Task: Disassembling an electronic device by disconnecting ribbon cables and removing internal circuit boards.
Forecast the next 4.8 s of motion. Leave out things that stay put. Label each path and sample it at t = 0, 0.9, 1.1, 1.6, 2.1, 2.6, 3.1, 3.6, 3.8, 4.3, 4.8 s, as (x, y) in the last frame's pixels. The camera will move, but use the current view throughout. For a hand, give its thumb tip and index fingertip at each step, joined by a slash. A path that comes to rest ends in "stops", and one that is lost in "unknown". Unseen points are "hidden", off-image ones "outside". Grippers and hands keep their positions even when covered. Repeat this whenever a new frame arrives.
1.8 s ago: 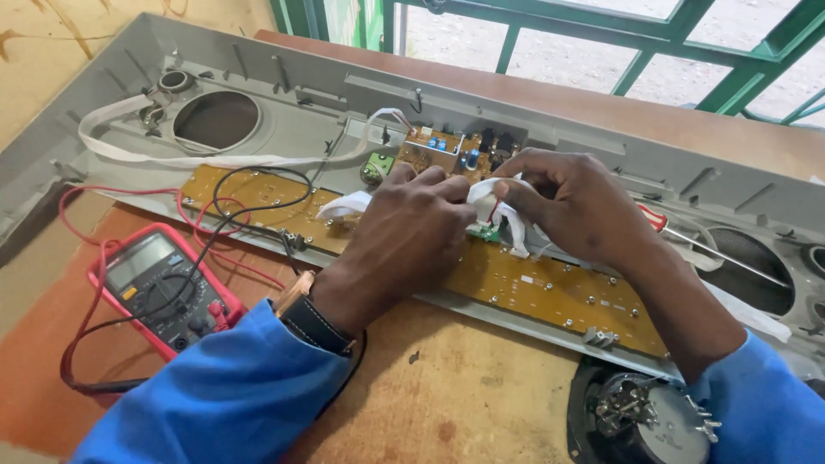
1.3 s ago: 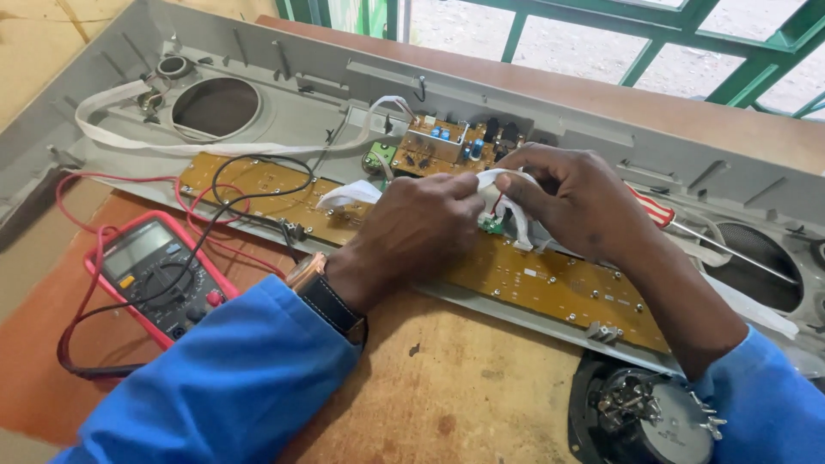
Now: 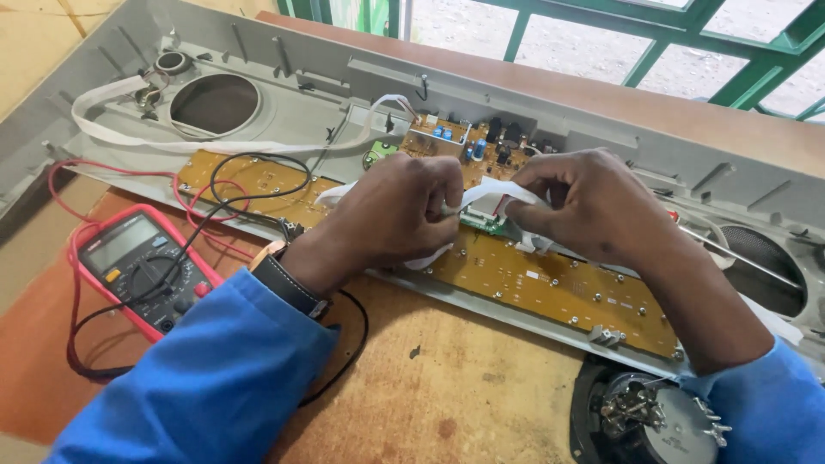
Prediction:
long white ribbon cable: (500, 188) (494, 186) (496, 179) (479, 266) (462, 257) (468, 249) (470, 252) (471, 232) (454, 242) (456, 269) (603, 225)
left hand: (448, 221)/(452, 217) (448, 195)/(447, 208) (442, 185)/(446, 199) (431, 192)/(447, 204) (442, 221)/(450, 226) (447, 217)/(433, 236) (460, 223)/(442, 235) (466, 229)/(461, 227) (460, 226)/(459, 228) (430, 228)/(438, 247) (428, 223)/(442, 229)
right hand: (501, 213)/(508, 211) (511, 206)/(514, 198) (509, 194)/(512, 177) (515, 270)/(489, 261) (481, 288)/(481, 280) (489, 273)/(502, 291) (490, 278)/(500, 298) (502, 241)/(517, 268) (490, 252)/(493, 257) (493, 282)/(483, 279) (629, 189)/(611, 200)

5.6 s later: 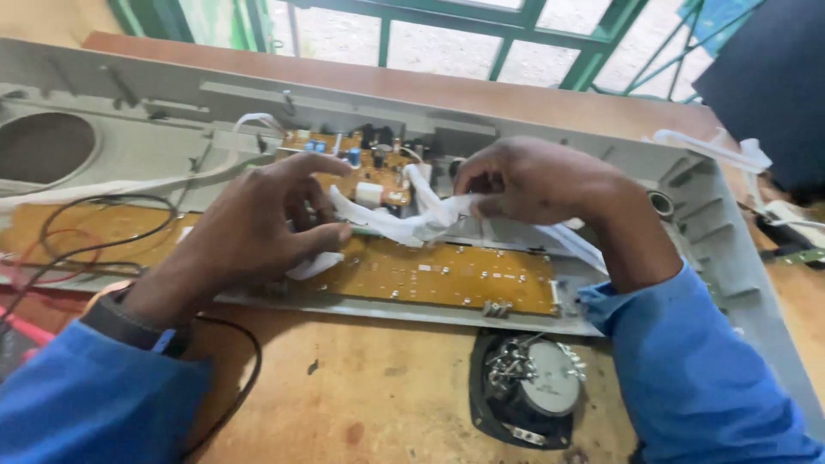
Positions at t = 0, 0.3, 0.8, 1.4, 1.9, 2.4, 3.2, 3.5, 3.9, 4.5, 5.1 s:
long white ribbon cable: (454, 209) (623, 138) (780, 128) (679, 186) (648, 188) stops
short white ribbon cable: (367, 218) (367, 218) (367, 218) (367, 218) (367, 218) (367, 218) (409, 231) (409, 212) (399, 214) (395, 216) (500, 133)
left hand: (350, 237)/(355, 182) (343, 241)/(354, 200) (338, 238)/(344, 210) (353, 216)/(346, 212) (365, 231)/(375, 220) (347, 205)/(352, 209) (366, 261)/(415, 196) (360, 256)/(406, 177) (366, 260)/(387, 167) (366, 256)/(387, 179) (362, 260)/(393, 180)
right hand: (481, 211)/(478, 205) (645, 143)/(639, 143) outside/(821, 69) (602, 116)/(612, 125) (445, 210)/(447, 217) (439, 202)/(443, 218) (420, 236)/(423, 237) (409, 243)/(416, 247) (401, 241)/(431, 244) (402, 233)/(429, 234) (508, 162)/(530, 181)

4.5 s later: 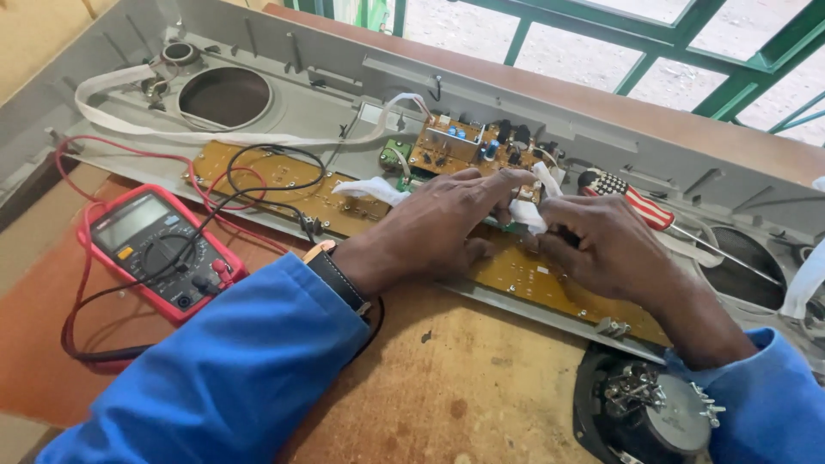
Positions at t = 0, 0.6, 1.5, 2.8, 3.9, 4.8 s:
short white ribbon cable: (527, 215) (662, 152) hidden (660, 200) stops
short white ribbon cable: (371, 188) (371, 188) (371, 188) (371, 188) (354, 193) (344, 192)
screwdriver with stars-and-stripes handle: (657, 217) (657, 217) (640, 209) (693, 181) (600, 196) (593, 201)
left hand: (491, 248)/(535, 178) (485, 251)/(538, 180) (484, 220)/(526, 193) (448, 233)/(476, 207) (462, 236)/(461, 238) (446, 227)/(458, 235)
right hand: (530, 233)/(556, 239) (663, 183)/(680, 208) (638, 220)/(636, 209) (666, 204)/(688, 182) (590, 207)/(587, 188) (581, 212)/(583, 189)

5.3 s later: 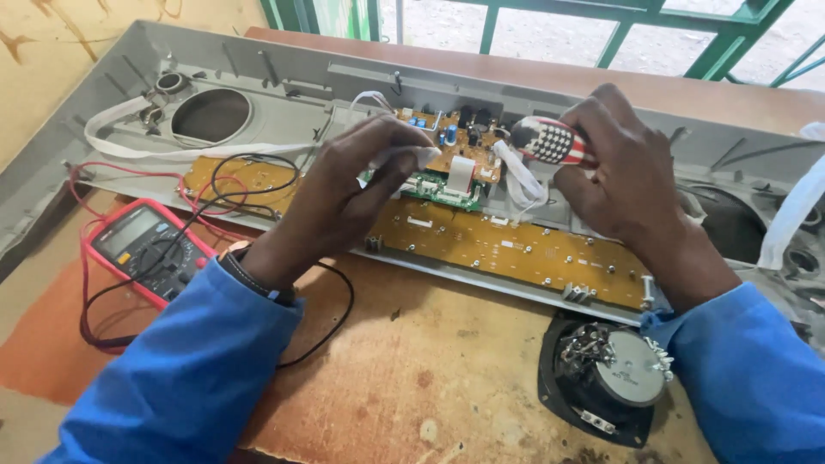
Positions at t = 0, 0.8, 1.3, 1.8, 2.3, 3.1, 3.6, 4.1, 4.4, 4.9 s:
short white ribbon cable: (410, 156) (348, 187) (348, 187) (378, 179) (363, 150) hidden hidden (425, 134) (585, 145) (611, 167)
screwdriver with stars-and-stripes handle: (576, 150) (748, 55) (798, 89) (807, 107) (797, 106) (762, 97) (786, 92) (799, 90) (787, 94) (804, 89)
left hand: (420, 159)/(426, 158) (565, 212)/(600, 200) (488, 236)/(515, 229) (365, 175)/(380, 165) (348, 142)/(366, 128) (400, 182)/(393, 192) (398, 181)/(394, 189) (433, 126)/(430, 137) (585, 138)/(586, 142) (608, 149)/(621, 139)
right hand: (561, 160)/(566, 138) (747, 54)/(738, 34) (758, 100)/(744, 60) outside/(785, 68) (761, 52)/(777, 75) (720, 81)/(723, 17) (743, 55)/(758, 24) (756, 44)/(767, 12) (741, 75)/(777, 9) (765, 35)/(796, 26)

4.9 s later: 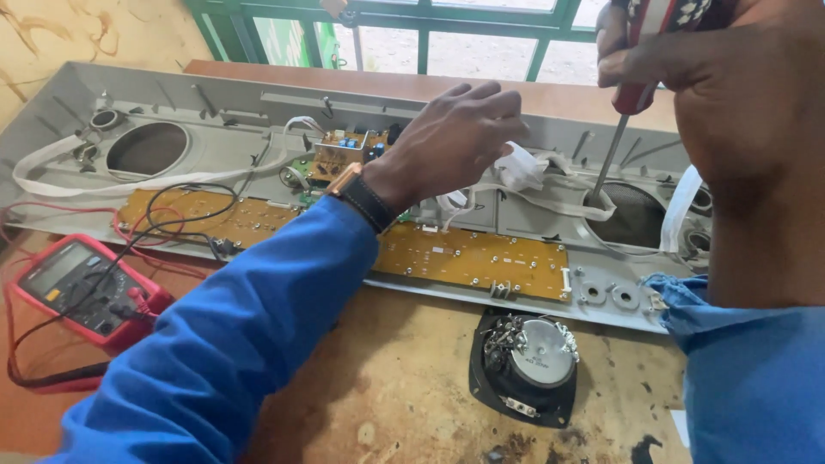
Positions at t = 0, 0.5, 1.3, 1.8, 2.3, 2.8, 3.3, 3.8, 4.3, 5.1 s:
short white ribbon cable: (520, 168) (479, 170) stops
screwdriver with stars-and-stripes handle: (634, 90) (615, 93) (600, 100) (431, 129) (426, 140) (410, 140) (408, 144) (416, 143) (403, 151) (413, 152)
left hand: (517, 152)/(526, 142) (416, 177)/(422, 163) (411, 157)/(427, 141) (396, 166)/(389, 106) (397, 164)/(392, 110) (400, 166)/(382, 106) stops
right hand: (599, 48)/(618, 40) (578, 81)/(592, 28) (555, 95)/(560, 47) (416, 167)/(419, 134) (419, 176)/(419, 140) (420, 182)/(399, 136) (421, 184)/(394, 135) (425, 184)/(401, 154) (421, 181)/(384, 137) (419, 178)/(378, 131)

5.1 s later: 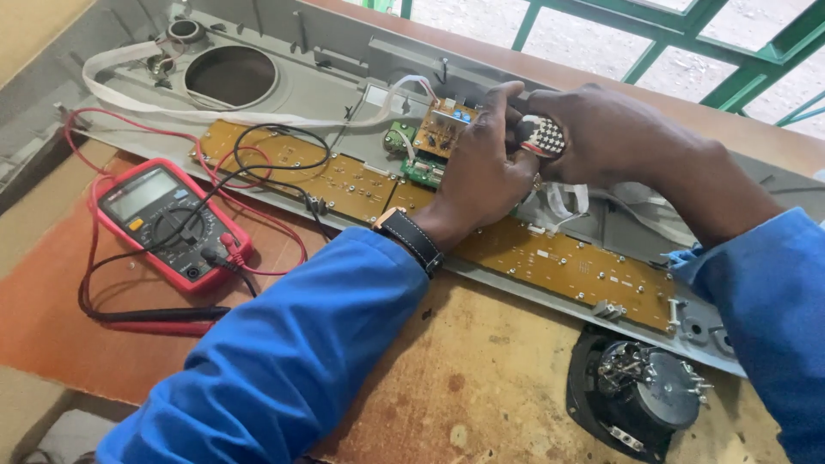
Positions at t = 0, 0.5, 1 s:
screwdriver with stars-and-stripes handle: (539, 139) (569, 115) (726, 47)
left hand: (525, 152)/(521, 87) (519, 154)/(522, 88) (521, 151)/(542, 114)
right hand: (539, 169)/(502, 108) (572, 140)/(570, 118) (645, 63)/(682, 50)

